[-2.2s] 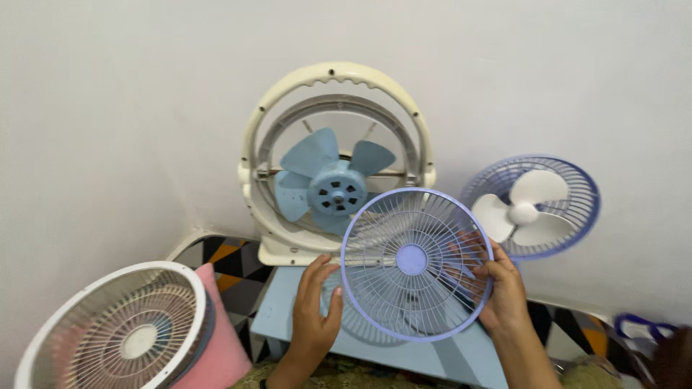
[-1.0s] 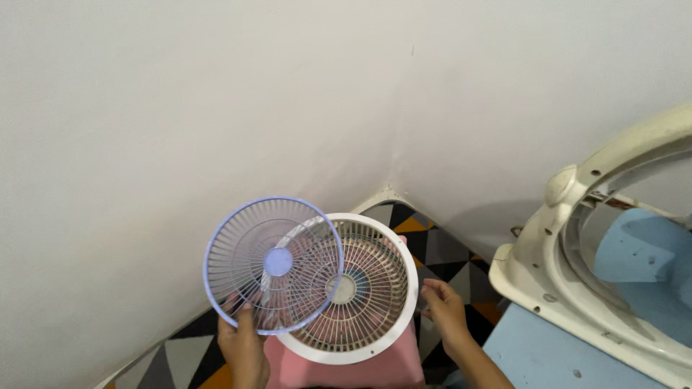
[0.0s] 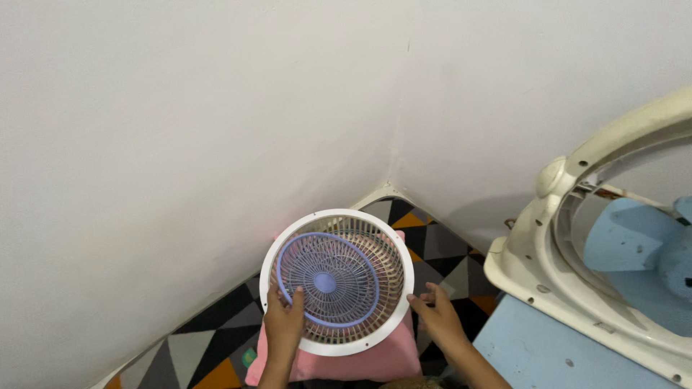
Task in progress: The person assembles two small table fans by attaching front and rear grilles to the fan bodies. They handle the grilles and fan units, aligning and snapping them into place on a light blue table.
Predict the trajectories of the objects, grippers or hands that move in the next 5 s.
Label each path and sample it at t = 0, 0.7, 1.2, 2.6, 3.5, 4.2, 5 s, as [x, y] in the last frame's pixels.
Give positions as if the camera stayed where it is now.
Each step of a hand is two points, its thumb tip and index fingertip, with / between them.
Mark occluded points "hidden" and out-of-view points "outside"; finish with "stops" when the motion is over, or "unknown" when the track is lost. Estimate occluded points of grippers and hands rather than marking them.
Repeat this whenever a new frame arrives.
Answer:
large cream fan with blue blades: [629, 249] [629, 249] [629, 249] outside outside outside outside
left hand: [299, 287]/[278, 278] [402, 313]/[394, 291] [511, 256]/[498, 229] outside outside outside outside/[681, 273]
right hand: [411, 293]/[431, 286] [536, 336]/[537, 307] outside outside outside outside outside

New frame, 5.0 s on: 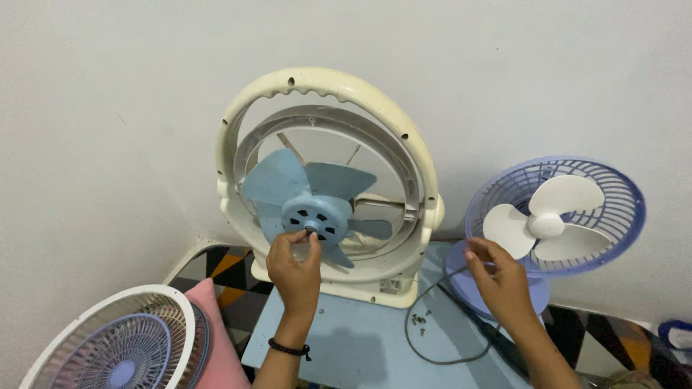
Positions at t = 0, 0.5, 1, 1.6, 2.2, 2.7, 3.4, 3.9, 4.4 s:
large cream fan with blue blades: [324, 192] [324, 195] [331, 199] [337, 209] [339, 202] [336, 199] stops
left hand: [315, 236]/[307, 237] [310, 233]/[305, 236] [296, 231]/[289, 230] [309, 241]/[289, 223] [413, 278]/[402, 254] [412, 282]/[402, 258] [298, 296]/[292, 283] [285, 268]/[282, 258] [315, 270]/[315, 256]
right hand: [470, 257]/[470, 242] [420, 216]/[440, 184] [412, 229]/[434, 200] [411, 242]/[419, 213] [416, 230]/[424, 203] [421, 201]/[438, 168] [430, 178]/[436, 167] [433, 181]/[444, 169] [434, 185]/[445, 172]

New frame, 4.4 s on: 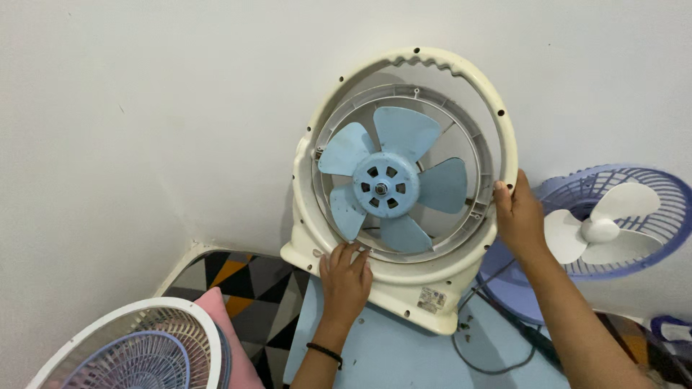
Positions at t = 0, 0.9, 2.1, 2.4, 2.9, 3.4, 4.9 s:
large cream fan with blue blades: [399, 191] [409, 193] [428, 193] [418, 212] [373, 209] [327, 200] [279, 207]
left hand: [368, 265]/[366, 252] [378, 239]/[378, 228] [504, 151]/[468, 123] [471, 162]/[450, 135] [374, 152]/[363, 124] [285, 143]/[289, 117] [205, 147]/[222, 126]
right hand: [499, 184]/[503, 174] [493, 199]/[509, 173] [480, 218]/[510, 193] [460, 242]/[487, 216] [412, 261]/[426, 230] [380, 227]/[386, 206] [324, 223]/[328, 193]

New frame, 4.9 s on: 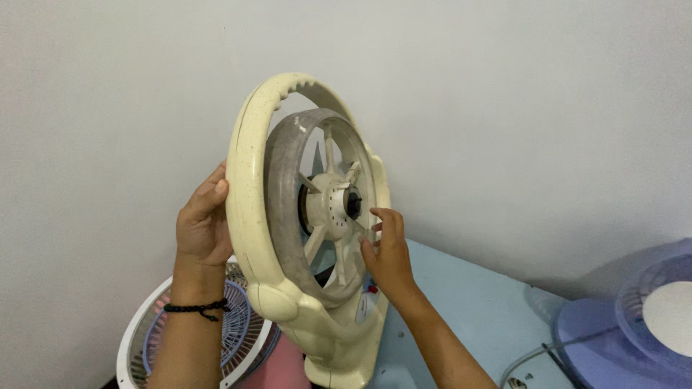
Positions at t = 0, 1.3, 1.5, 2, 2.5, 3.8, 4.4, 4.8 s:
large cream fan with blue blades: [311, 225] [324, 227] [352, 228] [395, 217] [408, 212] stops
dark green screwdriver: [566, 371] [566, 371] [566, 371] [566, 371] [566, 371] [566, 371] outside outside
left hand: [221, 181]/[251, 154] [263, 183]/[282, 149] [328, 182]/[327, 143] [501, 186]/[451, 153] [550, 174]/[493, 151] [649, 368]/[660, 350] [635, 359]/[643, 342] [669, 364]/[675, 341]
right hand: [363, 242]/[371, 211] [379, 303]/[374, 273] [412, 305]/[408, 281] [480, 324]/[514, 281] [510, 315]/[539, 270] outside outside outside

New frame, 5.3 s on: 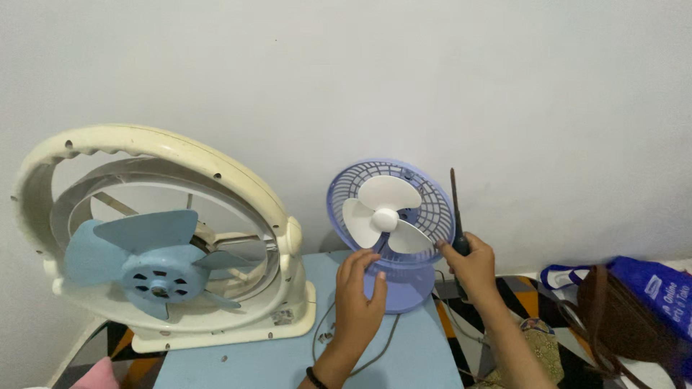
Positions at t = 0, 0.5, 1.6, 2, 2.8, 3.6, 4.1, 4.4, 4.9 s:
small purple fan with white blades: [391, 229] [384, 229] [380, 231] [381, 234] [384, 232] [359, 261] [362, 254] [369, 251] [363, 253]
dark green screwdriver: [460, 238] [437, 247] [429, 259] [467, 230] [446, 231] [439, 268] [439, 254] [443, 254] [459, 276]
left hand: [382, 274]/[376, 256] [379, 240]/[370, 224] [381, 250]/[380, 233] [438, 277]/[415, 244] [399, 279]/[387, 252] [319, 307]/[311, 290] [321, 296]/[318, 280] [332, 293]/[327, 280] [357, 316]/[352, 300]
right hand: [439, 242]/[445, 251] [418, 260]/[430, 268] [409, 274]/[420, 275] [450, 229]/[447, 231] [437, 224]/[431, 217] [420, 268]/[425, 249] [417, 258]/[424, 244] [423, 253]/[428, 245] [438, 266]/[443, 267]

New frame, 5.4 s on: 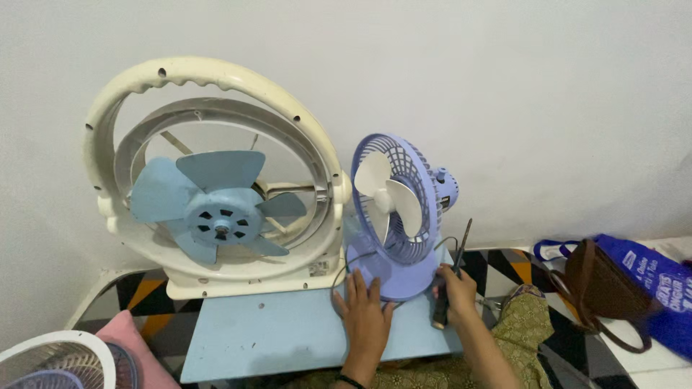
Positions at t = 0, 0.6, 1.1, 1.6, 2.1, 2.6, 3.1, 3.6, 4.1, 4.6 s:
small purple front grille: [49, 381] [49, 381] [49, 381] [49, 381] [49, 381] [49, 381] outside [1, 369] [89, 360] [246, 340]
small purple fan with white blades: [400, 213] [413, 205] stops
dark green screwdriver: [453, 276] [451, 276] [445, 295] [379, 296] [362, 298] [336, 288] hidden hidden hidden hidden
left hand: [390, 307]/[375, 277] [424, 284]/[414, 271] [384, 300]/[378, 283] [257, 326]/[253, 316] [159, 346]/[155, 336] outside outside outside/[56, 381] outside/[33, 377] [148, 348]/[173, 335]
right hand: [440, 267]/[439, 265] [450, 264]/[444, 258] [441, 282]/[440, 274] [397, 308]/[381, 289] [361, 305]/[345, 281] [284, 318]/[268, 301] [254, 324]/[236, 313] [258, 319]/[246, 307] [268, 299]/[267, 279] [317, 317]/[324, 261]

